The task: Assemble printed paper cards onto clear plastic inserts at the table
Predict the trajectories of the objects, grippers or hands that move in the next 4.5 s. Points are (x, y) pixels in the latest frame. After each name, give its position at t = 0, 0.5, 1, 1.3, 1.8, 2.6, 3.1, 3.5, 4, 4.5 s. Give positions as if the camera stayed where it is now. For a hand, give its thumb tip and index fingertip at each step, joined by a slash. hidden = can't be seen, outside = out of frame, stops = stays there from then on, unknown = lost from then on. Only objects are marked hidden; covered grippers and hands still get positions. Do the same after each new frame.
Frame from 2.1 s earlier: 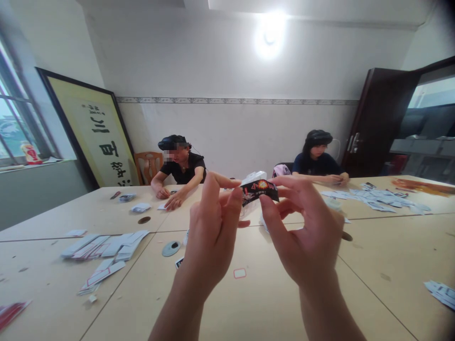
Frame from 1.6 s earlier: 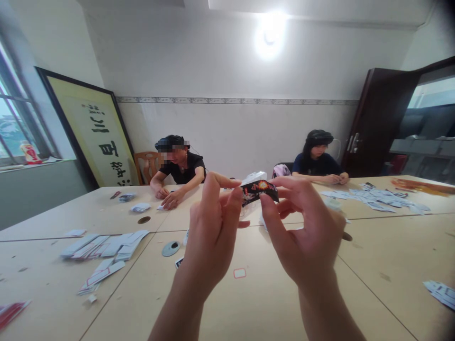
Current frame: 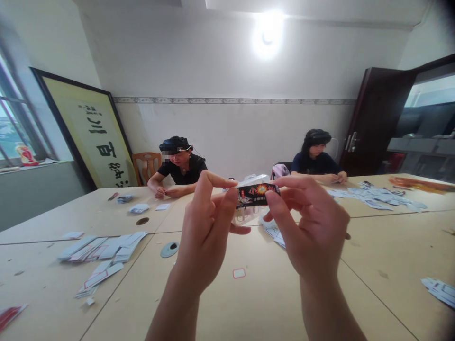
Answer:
left hand: (240, 191)/(234, 193) (245, 193)/(238, 197) (245, 195)/(239, 198) (244, 196)/(240, 198) (253, 201)/(239, 195) (257, 202)/(239, 193) (257, 205)/(242, 195) (255, 203)/(241, 194) (248, 190)/(239, 191) (249, 192)/(239, 191)

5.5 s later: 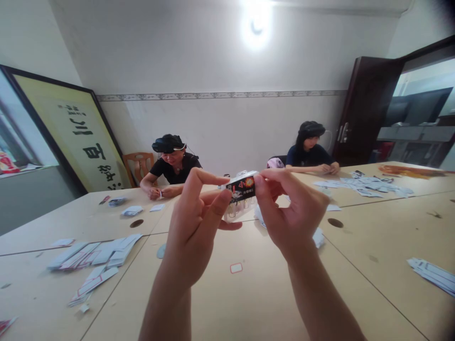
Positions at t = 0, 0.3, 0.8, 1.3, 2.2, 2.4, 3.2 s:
left hand: (240, 190)/(226, 189) (237, 188)/(224, 188) (233, 186)/(221, 185) (230, 189)/(223, 187) (231, 189)/(225, 188) (232, 189)/(224, 186) (224, 185)/(220, 183)
right hand: (260, 180)/(256, 185) (258, 180)/(255, 185) (254, 179)/(260, 173) (258, 183)/(261, 173) (267, 178)/(264, 171) stops

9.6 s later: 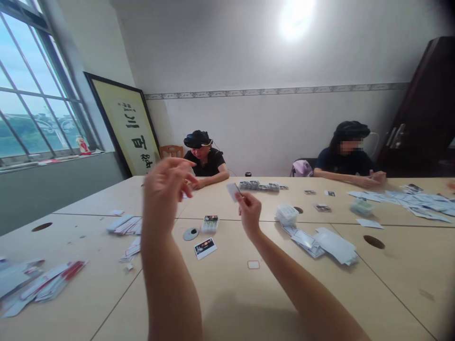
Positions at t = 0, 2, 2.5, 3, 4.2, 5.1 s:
black printed label card: (234, 191) hidden hidden (147, 139) (251, 168) (250, 190)
clear plastic case: (287, 211) hidden (289, 198) (279, 171) (260, 200) (251, 239)

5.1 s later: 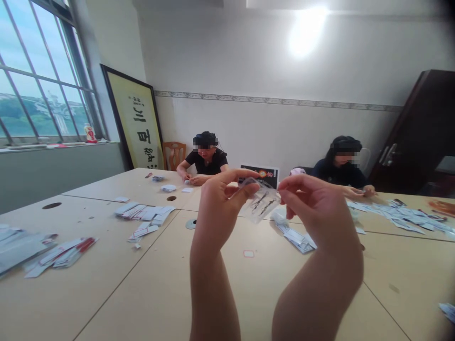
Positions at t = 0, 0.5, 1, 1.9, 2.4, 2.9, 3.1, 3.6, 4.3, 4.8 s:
black printed label card: (259, 177) (260, 176) (260, 176) (264, 170) (264, 170) (279, 166) (282, 166) (280, 167) (271, 164) (270, 164)
clear plastic case: (261, 203) (258, 203) (256, 210) (262, 199) (261, 219) (267, 219) (269, 219) (265, 218) (256, 225) (262, 213)
left hand: (261, 182)/(261, 180) (261, 182)/(260, 177) (262, 185)/(261, 172) (257, 179)/(261, 180) (267, 172)/(263, 200) (282, 179)/(276, 172) (285, 180)/(280, 173) (275, 173)/(280, 175) (268, 174)/(267, 186) (275, 177)/(273, 175)
right hand: (279, 192)/(277, 192) (278, 187)/(276, 191) (282, 184)/(279, 188) (282, 179)/(280, 181) (283, 177)/(281, 180) (287, 173)/(284, 175) (284, 174)/(282, 175) (283, 174)/(280, 177) (287, 172)/(284, 174) (275, 170)/(273, 174)

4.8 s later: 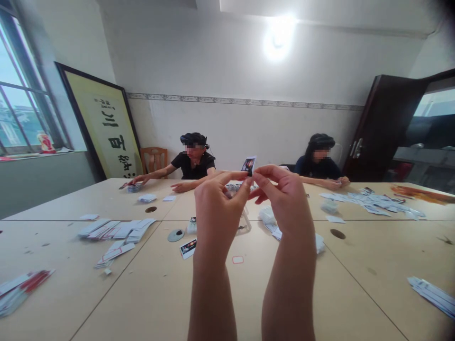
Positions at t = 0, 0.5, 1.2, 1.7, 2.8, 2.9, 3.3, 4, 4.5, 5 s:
black printed label card: (248, 168) (246, 179) (245, 190) (246, 195) (248, 185) stops
clear plastic case: (242, 222) (238, 217) (236, 223) (229, 228) (230, 229) (230, 229) (227, 230) (229, 228) (234, 225) (236, 225)
left hand: (254, 180)/(252, 178) (245, 183)/(247, 183) (248, 193)/(250, 201) (245, 198)/(249, 204) (247, 194)/(249, 192) (247, 194)/(249, 193) (249, 192)/(250, 193) (245, 190)/(248, 194) stops
right hand: (253, 173)/(252, 178) (244, 178)/(243, 182) (247, 191)/(245, 197) (244, 192)/(244, 195) (244, 183)/(254, 183) (244, 183)/(255, 183) (246, 186)/(256, 184) (246, 190)/(253, 183) stops

